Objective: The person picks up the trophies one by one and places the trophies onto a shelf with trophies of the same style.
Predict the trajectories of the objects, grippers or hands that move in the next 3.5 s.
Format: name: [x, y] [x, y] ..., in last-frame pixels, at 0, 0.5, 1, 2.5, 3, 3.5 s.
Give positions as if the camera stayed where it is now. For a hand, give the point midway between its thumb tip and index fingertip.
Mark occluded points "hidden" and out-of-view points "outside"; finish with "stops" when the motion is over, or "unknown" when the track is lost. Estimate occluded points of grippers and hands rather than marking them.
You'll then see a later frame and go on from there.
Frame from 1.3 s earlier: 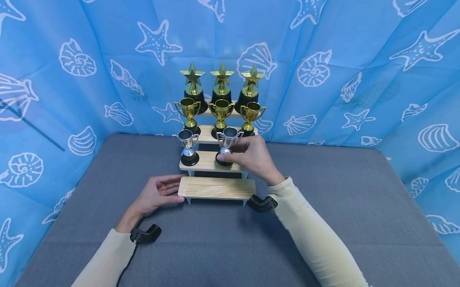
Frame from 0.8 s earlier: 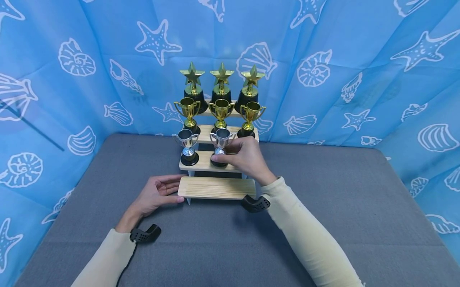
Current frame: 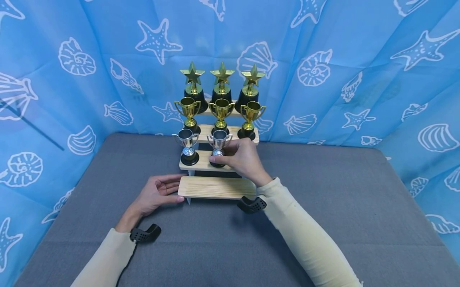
right hand: [217, 156] [217, 156] [216, 157] [243, 154] [260, 158] [272, 166]

